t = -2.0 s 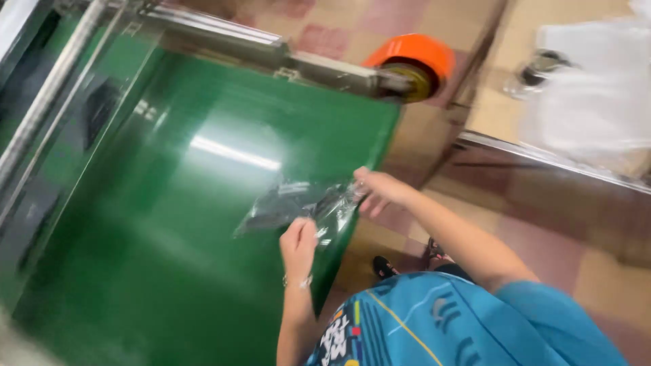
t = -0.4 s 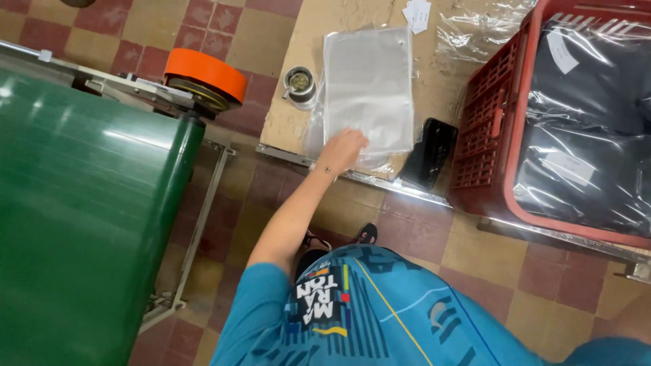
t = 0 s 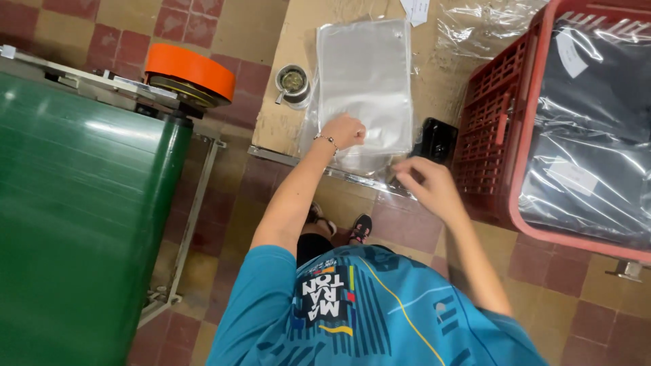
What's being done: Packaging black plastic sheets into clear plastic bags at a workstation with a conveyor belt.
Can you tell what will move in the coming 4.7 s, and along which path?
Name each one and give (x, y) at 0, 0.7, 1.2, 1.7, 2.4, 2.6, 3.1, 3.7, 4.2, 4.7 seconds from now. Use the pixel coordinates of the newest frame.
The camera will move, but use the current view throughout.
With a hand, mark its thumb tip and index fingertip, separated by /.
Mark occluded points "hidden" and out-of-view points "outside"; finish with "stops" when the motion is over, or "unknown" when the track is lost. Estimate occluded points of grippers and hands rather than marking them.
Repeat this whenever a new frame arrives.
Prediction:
clear plastic bag with punched hole: (365, 86) (361, 85) (358, 86) (365, 94) (300, 221) (267, 267) (141, 354) outside outside outside
left hand: (364, 143)/(359, 142) (363, 131)/(364, 136) (371, 102)/(360, 105) (366, 80)/(376, 75) (289, 214)/(293, 210) (249, 248)/(251, 245) (126, 347)/(134, 343) outside outside outside
right hand: (397, 177)/(394, 172) (378, 135)/(385, 126) (379, 121)/(385, 123) (395, 103)/(403, 88) (300, 217)/(311, 211) (256, 254)/(261, 242) (137, 339)/(144, 333) outside outside outside

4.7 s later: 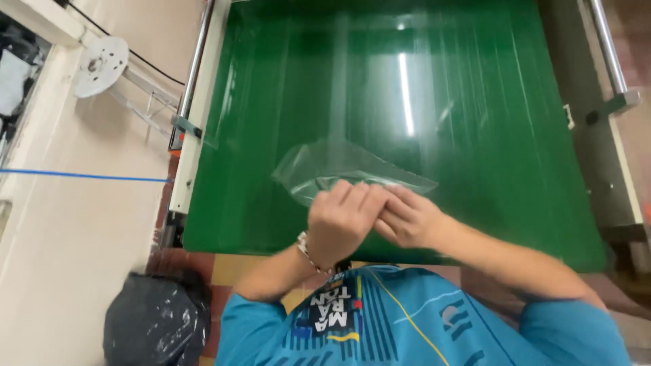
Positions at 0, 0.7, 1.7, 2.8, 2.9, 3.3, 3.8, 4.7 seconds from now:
clear plastic bag with punched hole: (346, 175) (342, 192) (331, 199) (314, 202) (312, 197) (341, 186) (364, 186) (365, 180)
left hand: (377, 199)/(373, 204) (370, 229)/(365, 232) (383, 230)/(392, 216) (352, 246)/(349, 250) (348, 246)/(346, 252) (360, 240)/(356, 249) (372, 201)/(363, 191) (342, 130)/(331, 124)
right hand: (371, 220)/(379, 221) (369, 246)/(370, 246) (352, 259)/(345, 243) (337, 233)/(321, 220) (334, 231)/(318, 212) (325, 193)/(335, 161) (330, 198)/(343, 152) (329, 202)/(337, 162)

